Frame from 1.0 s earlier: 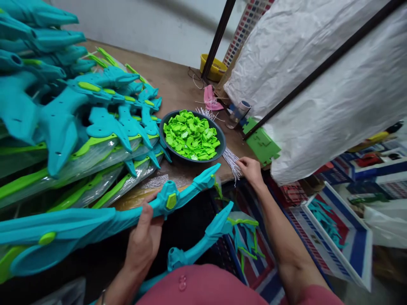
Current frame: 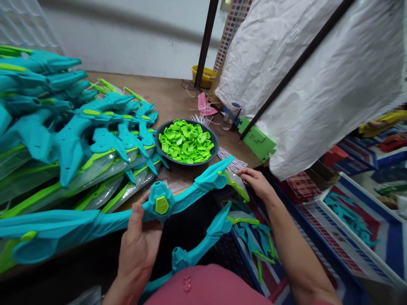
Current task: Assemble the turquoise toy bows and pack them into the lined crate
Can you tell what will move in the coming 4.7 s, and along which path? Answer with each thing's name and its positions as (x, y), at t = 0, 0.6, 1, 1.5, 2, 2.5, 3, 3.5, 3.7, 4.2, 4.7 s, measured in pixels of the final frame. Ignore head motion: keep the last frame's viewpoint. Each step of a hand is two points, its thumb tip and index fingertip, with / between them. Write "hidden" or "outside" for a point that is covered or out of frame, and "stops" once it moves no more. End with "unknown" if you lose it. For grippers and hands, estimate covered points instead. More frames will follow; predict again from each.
turquoise and green toy bow: (159, 203) (153, 210) (139, 217) (145, 219) (177, 223) (201, 233) (190, 224) (189, 228) (187, 229) (186, 229) (191, 223)
left hand: (138, 198)/(152, 190) (135, 203)/(144, 197) (121, 207)/(133, 202) (129, 211)/(139, 207) unknown
right hand: (241, 174)/(236, 172) (223, 192)/(223, 156) (215, 196)/(227, 156) (223, 202)/(227, 196) (243, 193)/(242, 188) (251, 207)/(253, 205) (254, 205)/(255, 204) (257, 202)/(257, 199) (256, 201)/(257, 199) (255, 207)/(257, 204) (250, 202)/(251, 198)

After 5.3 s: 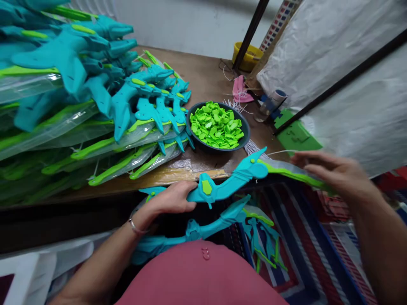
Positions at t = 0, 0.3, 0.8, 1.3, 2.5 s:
turquoise and green toy bow: (206, 189) (192, 147) (235, 151) (220, 167) (226, 191)
white bowstring: (280, 152) (298, 143) (219, 183) (228, 177) (303, 189)
left hand: (193, 202)/(197, 198) (198, 171)/(190, 167) (238, 175)/(234, 176) (215, 192)/(220, 192) (221, 211)/(225, 211)
right hand: (300, 164)/(297, 157) (338, 148)/(339, 145) (217, 200)/(209, 198) (251, 150)/(251, 152) (377, 157)/(367, 157)

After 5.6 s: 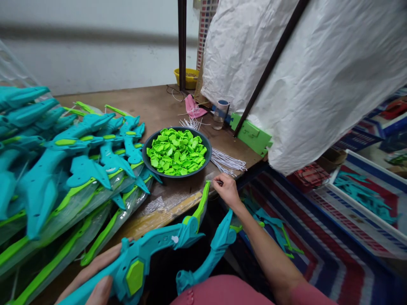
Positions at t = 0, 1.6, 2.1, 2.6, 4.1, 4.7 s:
turquoise and green toy bow: hidden hidden (186, 254) (144, 231) (98, 269) (101, 264)
white bowstring: (211, 181) (251, 170) (235, 168) (202, 164) outside (95, 256)
right hand: (215, 180)/(213, 184) (257, 170)/(253, 170) unknown

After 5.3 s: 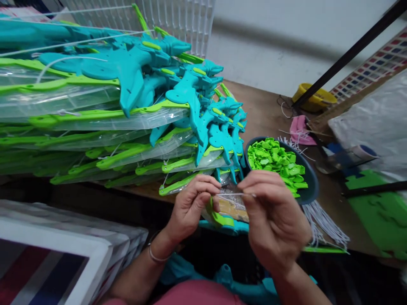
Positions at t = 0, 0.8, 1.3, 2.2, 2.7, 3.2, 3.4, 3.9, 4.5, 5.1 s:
turquoise and green toy bow: (254, 229) (271, 237) (269, 235) (275, 239) (274, 238) (275, 238) (276, 239) (281, 243) (321, 232) (221, 130)
white bowstring: (230, 196) (283, 228) (284, 228) (290, 235) (288, 233) (288, 231) (288, 232) (291, 235) (317, 200) (216, 120)
left hand: (207, 195)/(220, 194) (208, 200)/(212, 203) (211, 204)/(213, 204) (217, 206)/(214, 211) (213, 205)/(212, 211) (213, 203)/(213, 208) (214, 203)/(212, 209) (211, 200)/(210, 209) (177, 183)/(182, 186) (210, 208)/(209, 190)
right hand: (246, 196)/(245, 199) (216, 204)/(209, 208) (218, 204)/(213, 205) (224, 208)/(220, 215) (222, 206)/(217, 208) (228, 207)/(227, 214) (226, 210)/(225, 211) (227, 210)/(223, 213) (199, 228)/(201, 202) (229, 161)/(222, 158)

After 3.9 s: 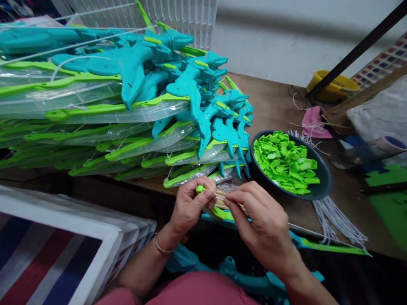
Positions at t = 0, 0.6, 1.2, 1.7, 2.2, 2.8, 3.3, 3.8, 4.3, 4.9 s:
turquoise and green toy bow: (286, 237) (330, 227) (225, 125) (245, 129) stops
turquoise and green toy bow: (229, 269) (229, 269) (229, 269) (231, 272) (240, 275) (256, 262) hidden (365, 252) (270, 212) (254, 198)
white bowstring: (296, 228) (326, 193) (220, 114) (234, 117) stops
left hand: (212, 191)/(211, 200) (177, 172)/(182, 176) (211, 199)/(211, 183) (207, 277)/(204, 272) (218, 261)/(222, 255) (243, 272)/(242, 234) (283, 220)/(270, 191) (266, 204)/(262, 208) (241, 208)/(238, 211) (237, 199)/(233, 202)
right hand: (228, 201)/(224, 204) (200, 218)/(202, 193) (233, 155)/(226, 151) (245, 257)/(244, 241) (269, 283)/(266, 281) (259, 263)/(266, 264) (250, 220)/(256, 207) (296, 207)/(288, 204) (276, 169)/(276, 168) (285, 185)/(283, 177)

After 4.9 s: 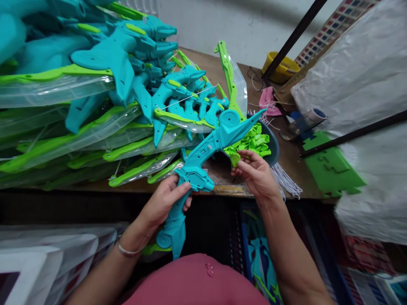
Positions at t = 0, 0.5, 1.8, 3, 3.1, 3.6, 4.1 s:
turquoise and green toy bow: (194, 178) (197, 185) (195, 193) hidden hidden hidden outside
green plastic cap: (235, 158) (213, 190) (205, 192) hidden hidden hidden hidden
left hand: (193, 182)/(193, 186) (202, 189)/(198, 188) (202, 195)/(197, 201) (109, 154)/(149, 142) unknown
right hand: (237, 160)/(237, 154) (219, 193)/(216, 185) (207, 194)/(207, 183) (237, 149)/(235, 148) (236, 150)/(233, 149) (229, 143)/(233, 149) (217, 181)/(213, 172)

